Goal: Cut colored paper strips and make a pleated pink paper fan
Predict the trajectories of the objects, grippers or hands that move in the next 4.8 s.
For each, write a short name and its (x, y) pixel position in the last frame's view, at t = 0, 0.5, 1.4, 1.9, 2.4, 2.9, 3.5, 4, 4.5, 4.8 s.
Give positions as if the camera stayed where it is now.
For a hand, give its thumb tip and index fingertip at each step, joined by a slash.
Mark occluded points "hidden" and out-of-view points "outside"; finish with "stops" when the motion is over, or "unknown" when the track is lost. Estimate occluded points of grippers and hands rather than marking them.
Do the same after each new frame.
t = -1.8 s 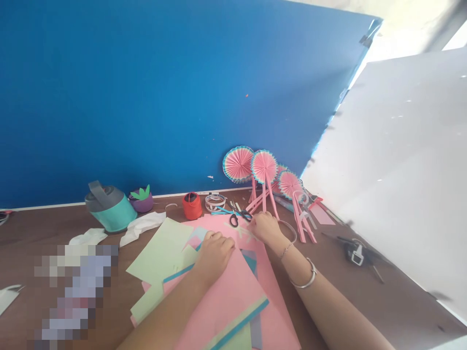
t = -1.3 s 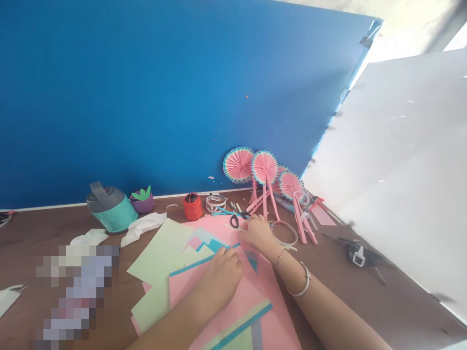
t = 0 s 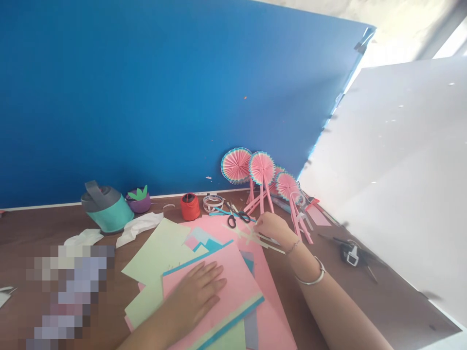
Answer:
pale green paper strip: hidden (257, 230) (255, 208) (192, 259) (182, 268) stops
left hand: (217, 298)/(229, 283) (214, 297)/(228, 283) (215, 297)/(228, 283) (186, 260)/(184, 262) (168, 275)/(163, 284) (165, 278)/(163, 284) (163, 280)/(159, 284) (162, 280)/(159, 284) (159, 285)/(160, 280) (168, 289)/(178, 289)
right hand: (262, 229)/(260, 232) (263, 231)/(253, 231) (267, 215)/(261, 218) (207, 256)/(199, 262) (200, 261)/(190, 263) (200, 262)/(191, 260) stops

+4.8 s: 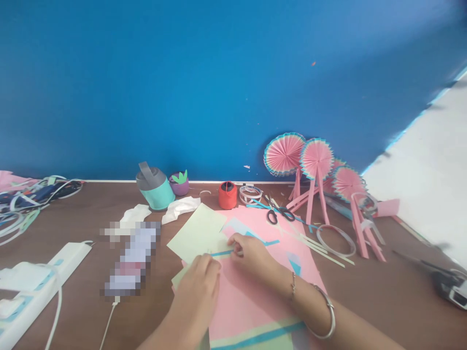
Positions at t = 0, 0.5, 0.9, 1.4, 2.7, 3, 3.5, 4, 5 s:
pink paper sheet with blue borders: (250, 287) (250, 287) (250, 287) (250, 287) (250, 287) (250, 287) (250, 287) (252, 289) (255, 297)
pale green paper strip: (223, 257) (224, 257) (224, 256) (224, 256) (225, 256) (226, 256) (227, 256) (229, 256) (242, 257)
left hand: (210, 274)/(219, 277) (210, 290)/(226, 267) (210, 291)/(225, 267) (216, 288)/(226, 268) (220, 289)/(225, 267) (220, 288)/(225, 268) (218, 289)/(225, 268) (213, 285)/(224, 265) (228, 279)/(244, 266)
right hand: (240, 256)/(229, 247) (240, 256)/(229, 247) (241, 256)/(229, 247) (241, 255)/(229, 247) (245, 253)/(235, 246) (247, 249)/(240, 244) (250, 248)/(247, 247) (261, 246)/(259, 250) (314, 238)/(310, 241)

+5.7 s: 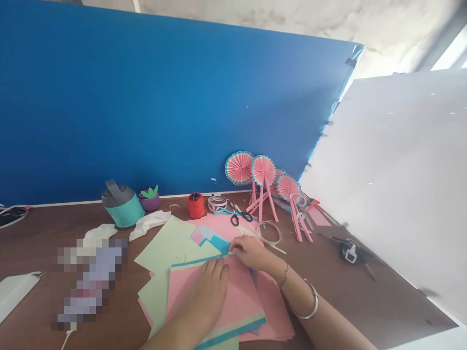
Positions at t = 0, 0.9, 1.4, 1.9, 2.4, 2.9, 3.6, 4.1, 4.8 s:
pale green paper strip: (193, 265) (189, 266) (189, 266) (189, 266) (189, 266) (189, 266) (189, 266) (189, 266) (182, 267)
left hand: (217, 281)/(227, 266) (218, 275)/(230, 264) (218, 275)/(229, 265) (218, 275)/(229, 266) (219, 273)/(231, 260) (222, 272)/(230, 260) (220, 272)/(229, 258) (221, 273)/(229, 257) (221, 256)/(222, 251)
right hand: (239, 249)/(231, 253) (238, 250)/(228, 244) (237, 250)/(227, 241) (237, 250)/(227, 242) (236, 250)/(226, 243) (238, 251)/(229, 242) (246, 248)/(238, 242) (247, 249)/(241, 249) (244, 245)/(238, 246)

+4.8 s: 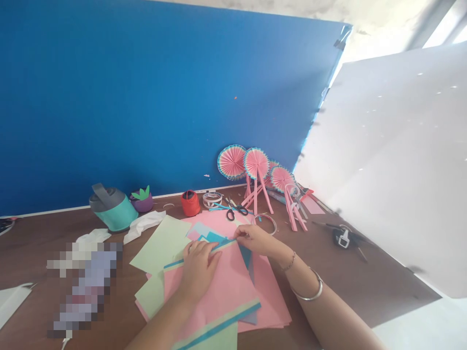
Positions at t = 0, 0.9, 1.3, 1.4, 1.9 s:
pink paper sheet with blue borders: (209, 287) (203, 283) (203, 271) (203, 264) (208, 258)
pale green paper strip: (227, 245) (223, 241) (202, 225) (194, 222) (188, 220)
left hand: (217, 252)/(218, 247) (213, 246)/(216, 251) (198, 234)/(200, 239) (194, 231)/(196, 237) (194, 235)/(192, 246)
right hand: (239, 239)/(234, 241) (237, 231)/(235, 236) (250, 215)/(245, 208) (244, 214)/(238, 215) (233, 221)/(236, 229)

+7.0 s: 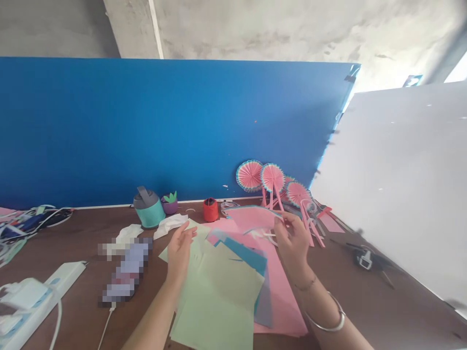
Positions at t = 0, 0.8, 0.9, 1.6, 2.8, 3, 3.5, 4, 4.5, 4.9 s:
pink paper sheet with blue borders: (237, 220) (232, 251) stops
left hand: (195, 229)/(193, 221) (208, 284)/(218, 290) (207, 279)/(214, 288) (213, 278)/(216, 287) (211, 274)/(209, 281) (211, 274)/(209, 282) (209, 276)/(211, 281) (224, 277)/(237, 273) (202, 284)/(218, 281) (202, 284)/(214, 279)
right hand: (277, 223)/(275, 222) (240, 282)/(237, 287) (244, 277)/(244, 285) (250, 274)/(251, 279) (257, 268)/(263, 276) (257, 268)/(262, 276) (259, 269)/(261, 274) (252, 275)/(239, 275) (263, 275)/(259, 279) (261, 273)/(258, 280)

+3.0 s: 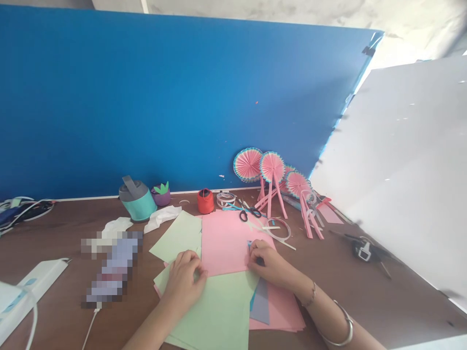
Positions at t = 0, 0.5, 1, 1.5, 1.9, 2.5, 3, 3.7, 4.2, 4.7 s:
pink paper sheet with blue borders: (225, 242) (224, 242) (225, 241) (225, 242) (225, 243) (225, 242) (224, 242) (226, 237) (234, 236) (226, 225)
left hand: (202, 270)/(201, 279) (200, 272)/(202, 278) (216, 274)/(230, 269) (192, 282)/(210, 278) (193, 282)/(205, 276) (202, 270)/(202, 278) (201, 271)/(202, 276) (204, 262)/(210, 260) (220, 253)/(219, 261) (214, 251)/(219, 255)
right hand: (251, 262)/(256, 270) (253, 263)/(255, 269) (245, 271)/(232, 270) (257, 269)/(253, 273) (256, 267)/(252, 275) (257, 267)/(254, 271) (253, 263)/(254, 266) (257, 257)/(256, 263) (237, 271)/(232, 274) (250, 242)/(242, 243)

